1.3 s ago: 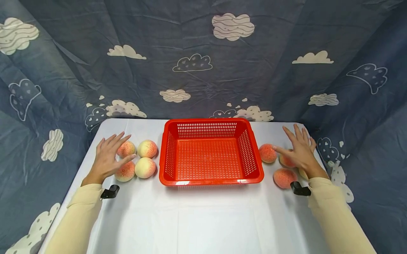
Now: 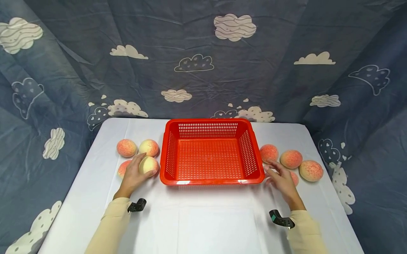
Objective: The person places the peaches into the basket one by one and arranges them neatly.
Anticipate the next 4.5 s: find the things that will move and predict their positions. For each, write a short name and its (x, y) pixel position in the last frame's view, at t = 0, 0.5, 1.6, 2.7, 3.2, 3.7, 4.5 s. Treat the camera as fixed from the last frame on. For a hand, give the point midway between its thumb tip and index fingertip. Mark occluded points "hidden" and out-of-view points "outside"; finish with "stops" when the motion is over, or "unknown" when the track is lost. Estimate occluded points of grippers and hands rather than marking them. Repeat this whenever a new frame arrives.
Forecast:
pale yellow peach: (149, 167) (150, 166) (151, 165) (143, 151) (155, 140) (173, 132) (187, 138)
left hand: (157, 161) (158, 164) (159, 162) (148, 147) (164, 137) (182, 128) (195, 136)

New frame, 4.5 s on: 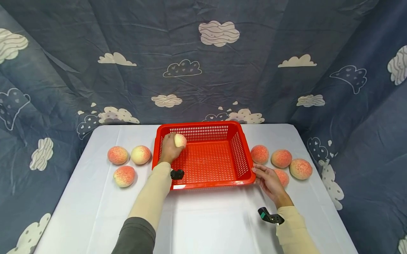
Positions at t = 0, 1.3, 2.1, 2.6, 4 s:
left hand: (186, 139) (188, 141) (171, 134) (129, 146) (130, 173)

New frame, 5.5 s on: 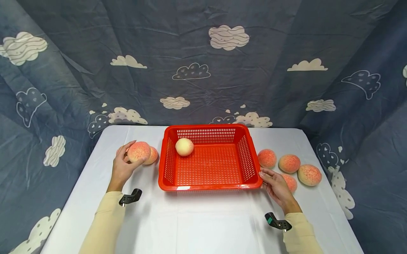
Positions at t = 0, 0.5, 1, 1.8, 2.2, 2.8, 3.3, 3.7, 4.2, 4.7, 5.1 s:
pink peach: (139, 152) (156, 135) (177, 130) (201, 138) (205, 144) (206, 148) stops
left hand: (148, 149) (166, 132) (186, 128) (210, 137) (214, 144) (215, 147) (213, 145) (207, 138) (175, 129) (161, 139) (159, 149)

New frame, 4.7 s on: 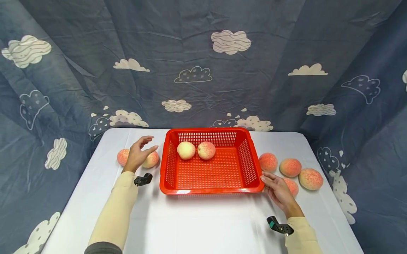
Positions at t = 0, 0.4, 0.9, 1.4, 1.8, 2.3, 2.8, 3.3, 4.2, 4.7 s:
yellow peach with pink blush: (150, 159) (150, 158) (150, 158) (151, 158) (152, 158) (151, 147) (159, 138) (180, 133) (209, 134) (222, 139)
left hand: (162, 141) (160, 152) (160, 152) (162, 155) (163, 154) (159, 143) (168, 134) (190, 130) (218, 133) (231, 138)

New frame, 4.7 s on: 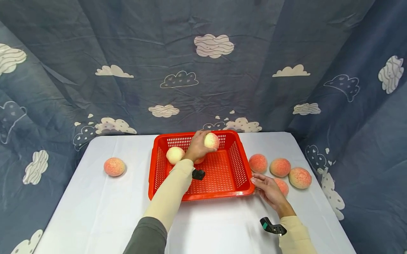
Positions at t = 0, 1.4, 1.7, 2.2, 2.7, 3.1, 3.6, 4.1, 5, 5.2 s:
yellow peach with pink blush: (211, 142) (219, 153) stops
left hand: (220, 140) (228, 151) (227, 150) (218, 139) (181, 129) (144, 134) (118, 150) (124, 161) (124, 165) (125, 165)

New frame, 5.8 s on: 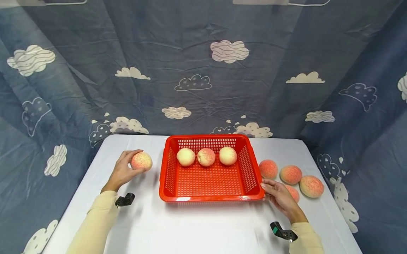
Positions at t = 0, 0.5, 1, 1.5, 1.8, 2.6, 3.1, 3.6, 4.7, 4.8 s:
speckled orange-pink peach: (141, 162) (158, 163) (180, 168) (186, 173) stops
left hand: (152, 159) (170, 161) (191, 166) (196, 172) (195, 172) (196, 170) (196, 167) (180, 154) (169, 170) (169, 171)

